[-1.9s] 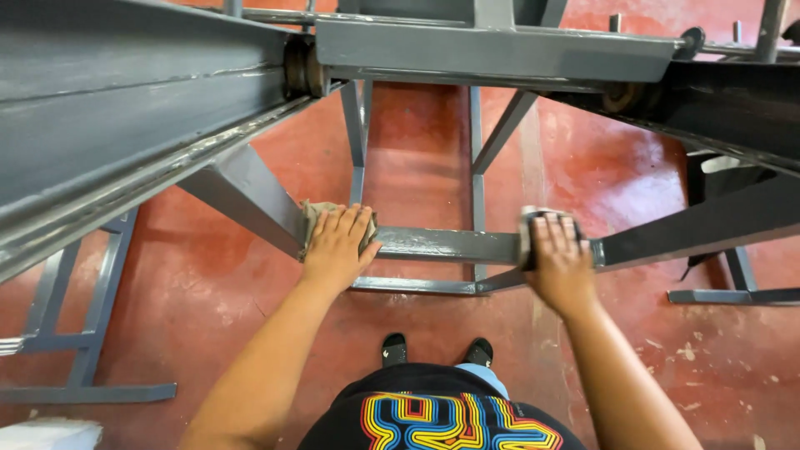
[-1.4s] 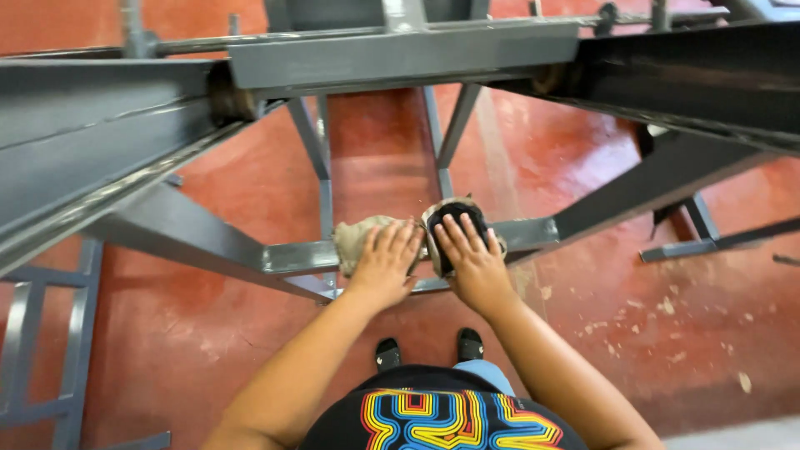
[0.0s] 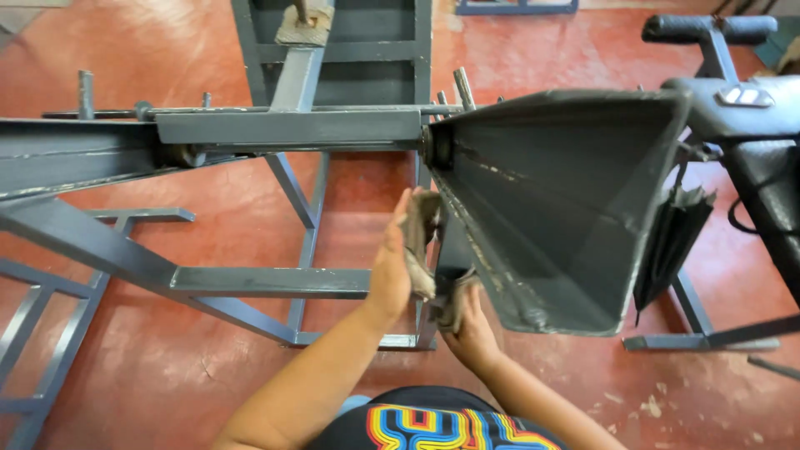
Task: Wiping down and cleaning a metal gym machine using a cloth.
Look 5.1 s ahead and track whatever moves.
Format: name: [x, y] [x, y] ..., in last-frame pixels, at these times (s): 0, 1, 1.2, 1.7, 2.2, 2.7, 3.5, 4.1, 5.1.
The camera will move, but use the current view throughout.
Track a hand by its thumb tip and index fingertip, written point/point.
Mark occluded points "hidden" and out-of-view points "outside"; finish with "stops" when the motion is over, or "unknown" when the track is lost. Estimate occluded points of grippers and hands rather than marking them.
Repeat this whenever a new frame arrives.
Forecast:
grey-beige striped rag: [421, 238] hidden hidden [432, 277] hidden hidden hidden [433, 294] [433, 298]
black and beige cloth pad: [458, 297] [469, 253] [479, 249] [472, 261] [480, 232] [470, 249] [468, 262] [480, 226] [477, 233]
left hand: [396, 225]/[412, 190] [428, 208]/[456, 191] [445, 218]/[443, 201] [417, 252]/[414, 241] [412, 257]/[403, 245] [408, 278]/[400, 268] [417, 276]/[409, 272] [422, 288]/[422, 287] [420, 290]/[413, 284]
right hand: [444, 315]/[456, 283] [452, 261]/[455, 235] [455, 281]/[455, 253] [457, 292]/[449, 263] [457, 263]/[458, 218] [450, 275]/[451, 236] [446, 286]/[450, 244] [450, 263]/[452, 217] [447, 265]/[457, 218]

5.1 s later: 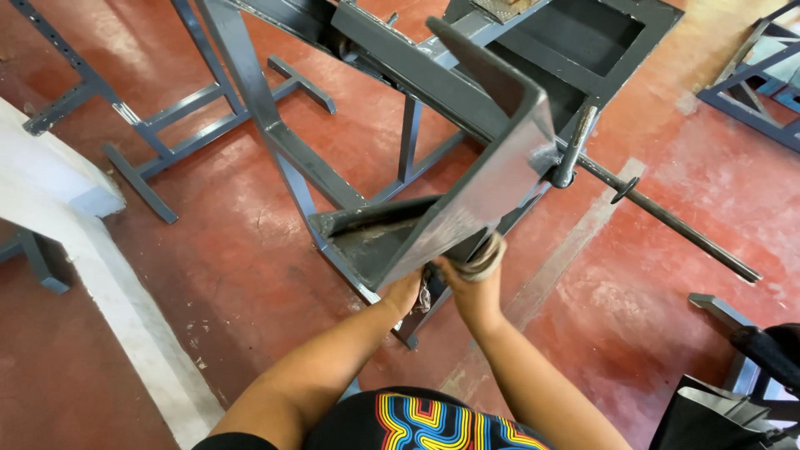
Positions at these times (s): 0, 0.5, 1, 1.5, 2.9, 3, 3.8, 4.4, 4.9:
grey-beige striped rag: [424, 295] [419, 293] [419, 299] [415, 287] [289, 146] [292, 149] [367, 212] [383, 259] [407, 295]
black and beige cloth pad: [480, 259] [481, 252] [455, 278] [452, 300] [329, 172] [334, 177] [416, 248] [416, 312] [473, 364]
left hand: [418, 279]/[419, 271] [425, 277]/[429, 267] [423, 268]/[421, 261] [437, 253]/[441, 248] [302, 185]/[316, 150] [305, 188]/[320, 154] [383, 237]/[394, 230] [392, 293]/[415, 263] [407, 273]/[414, 261]
right hand: [432, 261]/[475, 233] [430, 258]/[473, 227] [412, 281]/[456, 254] [414, 305]/[442, 290] [308, 193]/[319, 173] [311, 196]/[323, 178] [392, 266]/[394, 258] [405, 339]/[402, 329] [465, 369]/[473, 356]

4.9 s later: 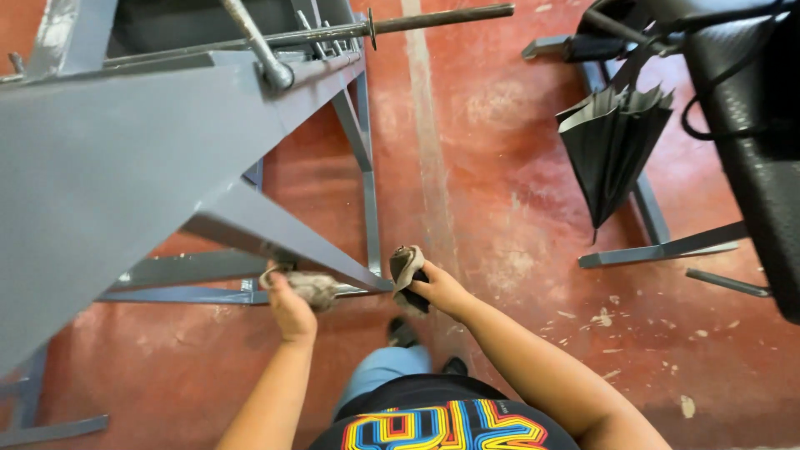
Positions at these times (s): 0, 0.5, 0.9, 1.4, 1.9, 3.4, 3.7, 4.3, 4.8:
grey-beige striped rag: [304, 289] [302, 269] [289, 242] [326, 316] [364, 307] [378, 275] [380, 274] stops
black and beige cloth pad: [409, 276] [323, 247] [337, 252] [360, 242] [353, 255] [375, 249] [375, 200] [372, 198] [377, 236]
left hand: [282, 275]/[281, 258] [268, 238]/[276, 216] [281, 272]/[254, 274] [322, 310]/[307, 338] [374, 290]/[367, 290] [391, 275]/[378, 264] [391, 274]/[378, 265] [390, 271]/[378, 261] [390, 268]/[379, 258]
right hand: [406, 286]/[404, 270] [333, 263]/[307, 231] [360, 262]/[327, 249] [380, 242]/[361, 247] [374, 266]/[346, 256] [390, 251]/[376, 260] [387, 206]/[370, 209] [389, 202]/[369, 205] [389, 241]/[373, 240]

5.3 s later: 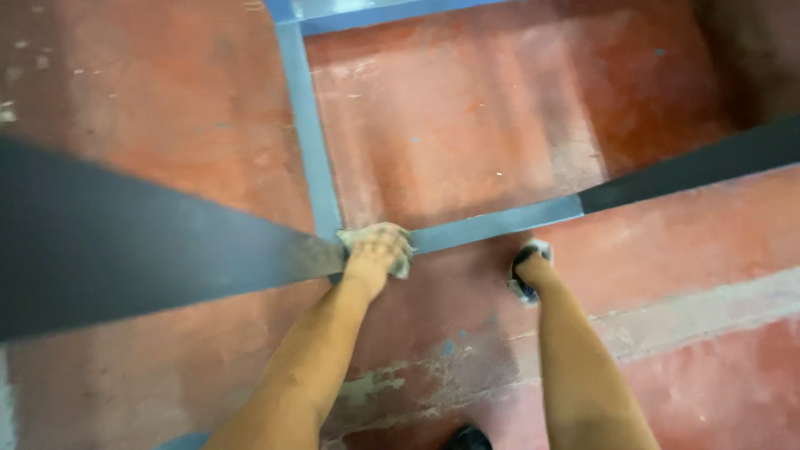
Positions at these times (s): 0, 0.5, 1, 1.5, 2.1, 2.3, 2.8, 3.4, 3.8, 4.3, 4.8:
grey-beige striped rag: [379, 247] [337, 252] [199, 265] [118, 249] [247, 241] [271, 243] [315, 264] [123, 202] [179, 249] [244, 251] [187, 213]
black and beige cloth pad: [529, 270] [165, 166] [321, 256] [325, 240] [289, 169] [325, 251] [345, 269] [264, 223] [344, 262] [325, 255] [302, 227]
left hand: [385, 265]/[403, 246] [286, 279]/[299, 284] [284, 233]/[43, 261] [152, 306]/[192, 276] [302, 274]/[229, 182] [316, 265]/[270, 200] [343, 279]/[306, 224] [258, 246]/[78, 134] [273, 298]/[187, 181] [310, 281]/[260, 218] [296, 281]/[201, 168]
right hand: [520, 268]/[531, 250] [254, 247]/[168, 169] [334, 281]/[309, 223] [292, 285]/[283, 250] [211, 242]/[262, 102] [303, 260]/[329, 199] [339, 272]/[352, 224] [152, 282]/[161, 181] [263, 269]/[293, 189] [292, 270]/[325, 194] [238, 273]/[250, 183]

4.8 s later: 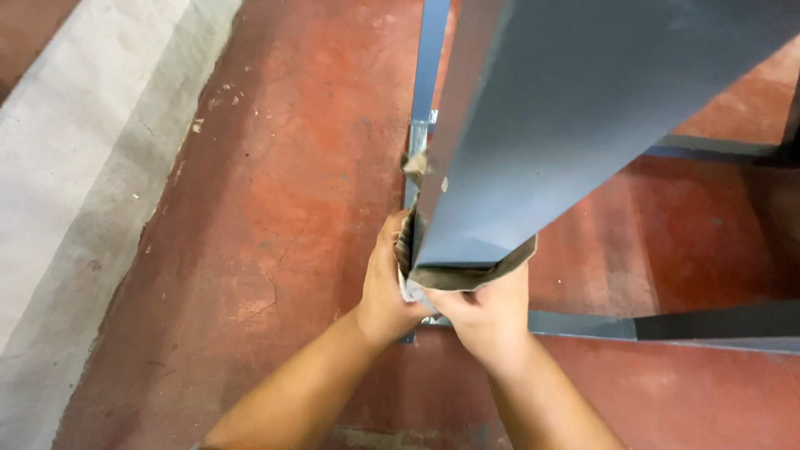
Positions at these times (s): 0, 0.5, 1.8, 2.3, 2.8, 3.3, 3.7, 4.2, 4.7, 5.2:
grey-beige striped rag: [406, 244] [404, 263] [392, 325] [392, 337] [387, 339] [383, 356] [433, 375] [421, 326] [425, 328] [432, 330]
black and beige cloth pad: [475, 273] [461, 290] [423, 309] [421, 316] [410, 323] [468, 314] [445, 320] [481, 325] [484, 324] [611, 349]
left hand: [461, 305]/[420, 221] [455, 316]/[412, 244] [414, 334]/[401, 302] [407, 325]/[396, 322] [400, 313]/[390, 316] [402, 340]/[389, 339] [441, 360]/[439, 342] [419, 352]/[435, 329] [424, 350]/[442, 326] [425, 351]/[449, 324]
right hand: [422, 289]/[452, 238] [411, 302]/[452, 241] [396, 335]/[417, 286] [400, 341]/[416, 293] [407, 347]/[411, 308] [472, 332]/[469, 314] [451, 364]/[432, 336] [480, 364]/[465, 327] [477, 356]/[466, 322] [585, 373]/[599, 335]

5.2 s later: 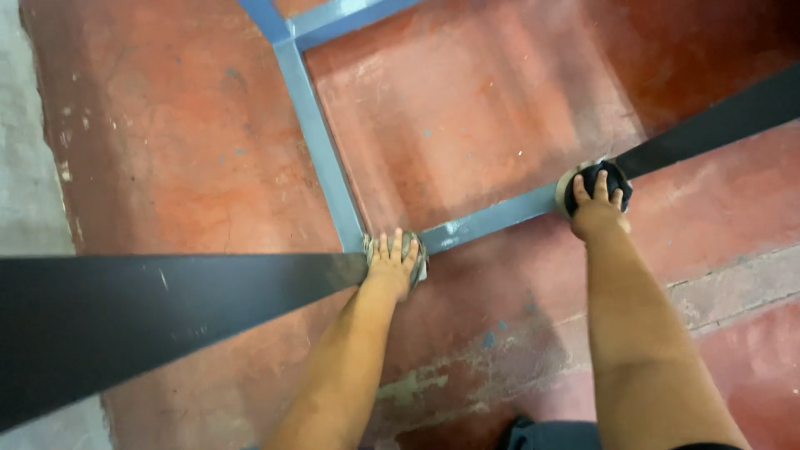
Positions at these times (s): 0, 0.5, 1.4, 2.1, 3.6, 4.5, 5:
grey-beige striped rag: [398, 256] [396, 253] [399, 245] [402, 240] [160, 266] hidden hidden
black and beige cloth pad: [594, 188] [478, 223] [527, 185] [474, 207] [251, 256] hidden hidden
left hand: [398, 280]/[413, 242] [397, 274]/[412, 240] [400, 268]/[415, 234] [408, 255]/[427, 231] [230, 307]/[148, 241] unknown
right hand: [575, 224]/[577, 178] [471, 247]/[466, 225] [529, 212]/[513, 182] [478, 249]/[454, 215] [215, 290]/[217, 168] unknown

